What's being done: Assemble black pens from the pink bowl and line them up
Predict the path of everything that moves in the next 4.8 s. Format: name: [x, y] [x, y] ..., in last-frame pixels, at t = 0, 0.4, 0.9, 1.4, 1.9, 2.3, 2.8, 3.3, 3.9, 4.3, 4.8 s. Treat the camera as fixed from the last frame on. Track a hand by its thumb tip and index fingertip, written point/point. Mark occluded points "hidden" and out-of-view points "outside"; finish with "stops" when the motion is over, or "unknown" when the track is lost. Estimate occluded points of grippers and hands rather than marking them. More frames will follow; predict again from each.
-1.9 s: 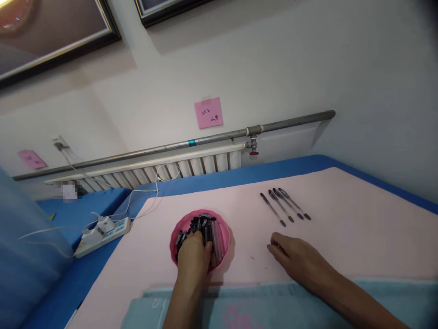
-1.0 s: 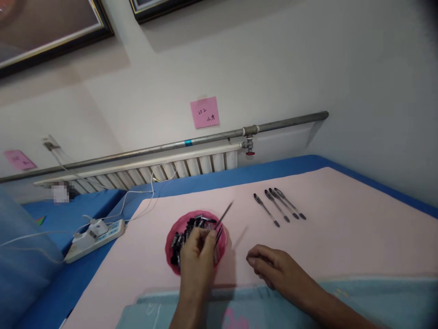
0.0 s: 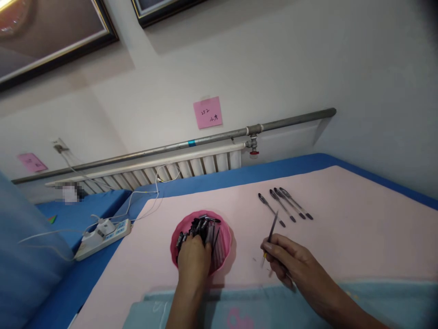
black pen with clear barrel: hidden [231, 230] [261, 244] [262, 245] [260, 252] [251, 252] [263, 250] [277, 240] stops
black ink refill: [271, 234] [295, 226] [312, 223] [312, 223] [291, 233] [251, 221] [264, 240] hidden hidden hidden hidden
left hand: [205, 241]/[203, 245] [230, 240]/[233, 240] [252, 254]/[260, 249] [252, 254]/[260, 250] [260, 257]/[265, 254] [255, 248]/[257, 247] [267, 255]/[263, 251] [184, 230]/[186, 228] [203, 246]/[207, 241] [202, 242]/[204, 240] [200, 240]/[198, 237]
right hand: [264, 239]/[272, 256] [276, 232]/[277, 239] [289, 230]/[287, 233] [288, 229]/[287, 232] [277, 239]/[272, 238] [269, 245]/[268, 253] [256, 269]/[259, 275] [266, 251]/[266, 250] stops

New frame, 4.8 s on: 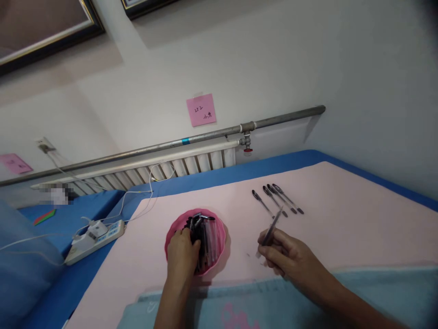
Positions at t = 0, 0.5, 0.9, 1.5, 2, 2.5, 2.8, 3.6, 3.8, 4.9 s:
black pen with clear barrel: [270, 232] [272, 231] [280, 229] [275, 233] [277, 234] [274, 234] [274, 235] [276, 232] [272, 230] [278, 224]
small black pen end plug: hidden hidden [243, 247] [252, 253] [252, 249] [253, 248] [252, 251] [255, 249] [252, 248] [266, 248]
left hand: [195, 238]/[193, 235] [197, 233]/[199, 232] [247, 253]/[247, 254] [255, 259]/[254, 260] [251, 241]/[256, 253] [258, 249]/[253, 253] [249, 239]/[256, 261] [255, 242]/[264, 263] [257, 243]/[261, 263] [166, 229]/[171, 225]
right hand: [260, 244]/[260, 246] [261, 243]/[261, 245] [264, 237]/[264, 237] [260, 244]/[260, 243] [260, 237]/[263, 243] [261, 235]/[264, 241] [259, 237]/[263, 244] [261, 236]/[264, 241] [260, 236]/[262, 242] [264, 230]/[267, 240]

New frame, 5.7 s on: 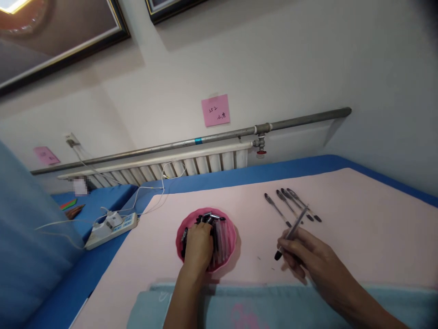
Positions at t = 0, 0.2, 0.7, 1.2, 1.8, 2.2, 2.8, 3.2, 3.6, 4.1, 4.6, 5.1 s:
black pen with clear barrel: [292, 231] [291, 233] [256, 261] [256, 262] [265, 270] [272, 255] stops
black rubber pen grip: hidden hidden [226, 230] [236, 235] [254, 243] [267, 232] [268, 230] [267, 231] [267, 232] [267, 232] stops
left hand: [208, 235]/[215, 231] [207, 225]/[211, 225] [226, 223]/[224, 223] [236, 228]/[234, 232] [259, 242]/[257, 247] [205, 222]/[206, 220] [182, 225]/[187, 221] [187, 225]/[191, 220] [188, 229]/[192, 228] stops
right hand: [280, 236]/[283, 247] [278, 238]/[283, 247] [261, 274]/[274, 287] [261, 273]/[272, 286] [261, 274]/[272, 282] [266, 260]/[276, 270] [267, 257]/[280, 268] [268, 258]/[282, 268] [268, 258]/[279, 269] stops

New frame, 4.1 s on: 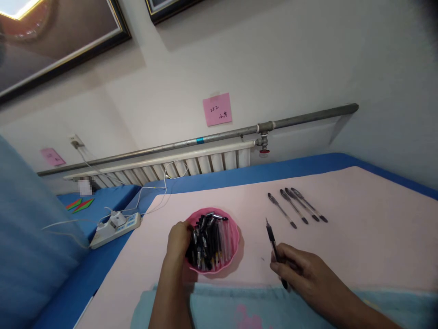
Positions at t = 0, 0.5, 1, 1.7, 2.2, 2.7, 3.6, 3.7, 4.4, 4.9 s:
black pen with clear barrel: [276, 256] [276, 256] [276, 256] [262, 266] [263, 265] [264, 267] [266, 268] stops
black rubber pen grip: [270, 233] [269, 234] [268, 235] [251, 249] hidden hidden hidden hidden hidden hidden
left hand: [189, 230]/[193, 229] [189, 231]/[194, 229] [190, 230]/[195, 228] [226, 225]/[220, 224] [239, 230]/[237, 227] [246, 231]/[243, 228] [244, 228]/[249, 230] [246, 229]/[245, 233] [248, 232]/[252, 232] [249, 232]/[250, 234]
right hand: [272, 260]/[287, 271] [272, 262]/[285, 272] [272, 262]/[286, 273] [266, 279]/[278, 288] [265, 280]/[276, 289] stops

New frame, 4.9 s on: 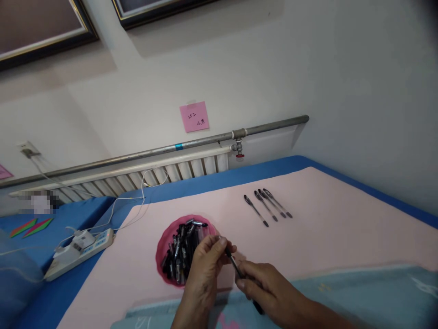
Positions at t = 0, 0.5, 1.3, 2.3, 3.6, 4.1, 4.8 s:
black pen with clear barrel: [240, 272] [240, 273] [245, 261] [243, 259] [266, 208] [263, 211] [263, 211]
clear and black pen cap: hidden hidden hidden [203, 241] [256, 196] hidden hidden
left hand: [223, 236]/[225, 239] [225, 239]/[223, 242] [176, 244]/[177, 244] [203, 242]/[203, 238] [215, 244]/[211, 231] [177, 232]/[176, 231] [181, 255]/[182, 257]
right hand: [240, 280]/[247, 291] [241, 282]/[250, 292] [238, 263]/[251, 276] [243, 262]/[233, 256] [272, 214]/[271, 218] [263, 225]/[264, 233] [243, 272]/[248, 283]

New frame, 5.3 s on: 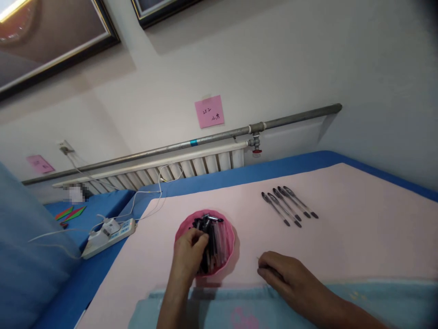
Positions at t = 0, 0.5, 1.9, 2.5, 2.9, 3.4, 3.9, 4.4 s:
black ink refill: hidden [256, 240] [283, 228] [304, 223] [301, 224] [282, 229] [252, 226] [260, 241]
clear pen barrel: hidden hidden [235, 233] [266, 249] [269, 252] [265, 253] [265, 260] [263, 255]
left hand: [208, 236]/[210, 242] [251, 245]/[253, 252] [235, 241]/[239, 236] [262, 255]/[268, 259] [264, 258]/[270, 261] [268, 255]/[274, 262] [263, 250]/[260, 245] [244, 237]/[244, 233]
right hand: [261, 267]/[265, 278] [258, 265]/[265, 274] [273, 240]/[276, 246] [289, 230]/[289, 233] [288, 230]/[287, 233] [280, 239]/[271, 237] [262, 261]/[263, 264] [260, 262]/[264, 269]

